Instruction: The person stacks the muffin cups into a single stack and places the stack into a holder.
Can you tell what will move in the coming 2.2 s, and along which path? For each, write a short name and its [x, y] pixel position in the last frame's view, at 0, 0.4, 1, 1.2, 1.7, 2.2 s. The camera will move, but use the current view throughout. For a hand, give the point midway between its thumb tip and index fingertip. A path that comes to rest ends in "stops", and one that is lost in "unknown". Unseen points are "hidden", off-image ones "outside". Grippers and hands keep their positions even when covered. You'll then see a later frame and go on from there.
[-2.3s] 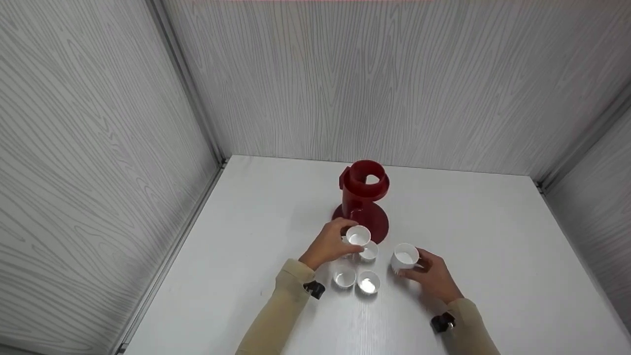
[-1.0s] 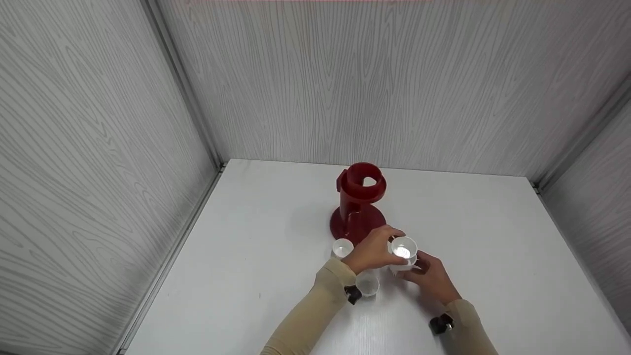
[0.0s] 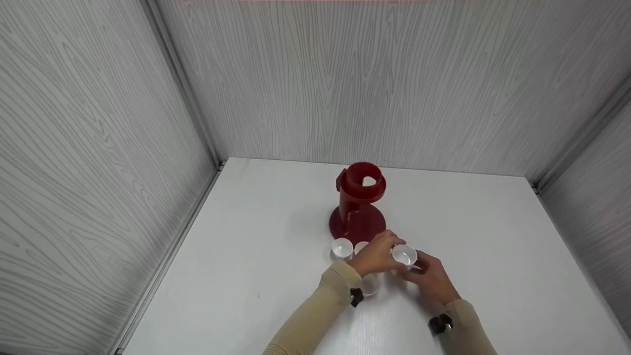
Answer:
left hand: [402, 251] [402, 250] [398, 244] [384, 239] [339, 227] [331, 239]

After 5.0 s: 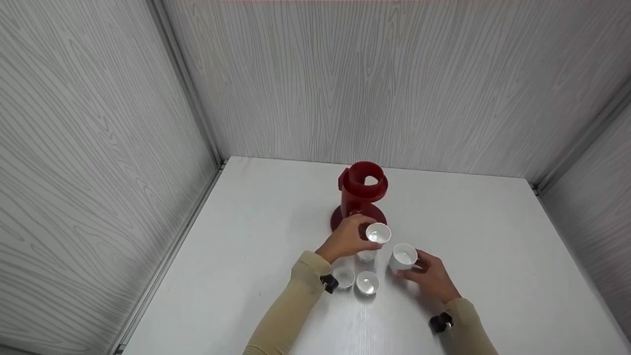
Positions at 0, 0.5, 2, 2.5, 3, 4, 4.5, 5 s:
white muffin cup: [378, 234] [396, 240] [405, 253] stops
left hand: [375, 230] [392, 235] [403, 248] [402, 251] [403, 249] [339, 255] [339, 272] [341, 273]

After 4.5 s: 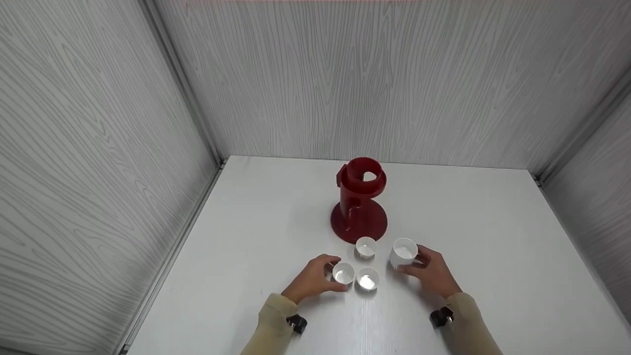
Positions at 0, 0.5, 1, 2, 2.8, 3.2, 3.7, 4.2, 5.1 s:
white muffin cup: [343, 274] [343, 275] [344, 274] [344, 267] [353, 255] [359, 249] [369, 244] [382, 238] [398, 235]
left hand: [340, 269] [342, 270] [342, 269] [342, 262] [352, 251] [358, 245] [368, 241] [380, 235] [395, 230]

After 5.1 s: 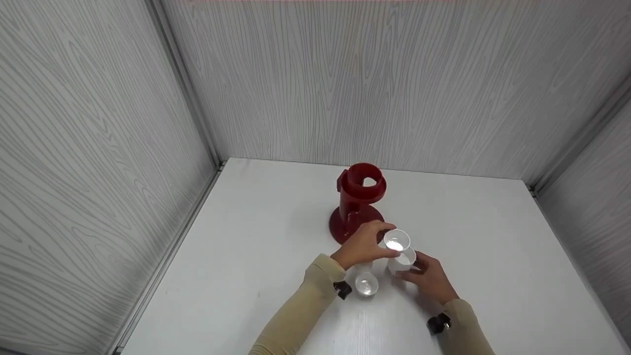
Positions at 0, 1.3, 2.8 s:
white muffin cup: [396, 241] [405, 249] [403, 256]
left hand: [394, 236] [403, 245] [401, 250]

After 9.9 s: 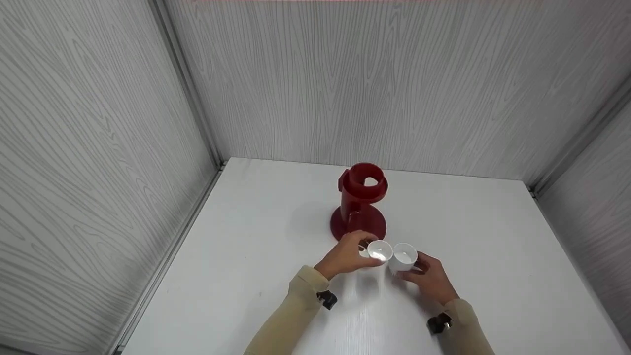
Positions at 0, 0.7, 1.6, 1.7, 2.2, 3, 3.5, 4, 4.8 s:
white muffin cup: [380, 251] [393, 241] [402, 242] [403, 243] [405, 245] [405, 254] stops
left hand: [376, 246] [389, 236] [398, 237] [399, 238] [401, 240] [402, 247] [401, 249] [396, 247] [364, 240]

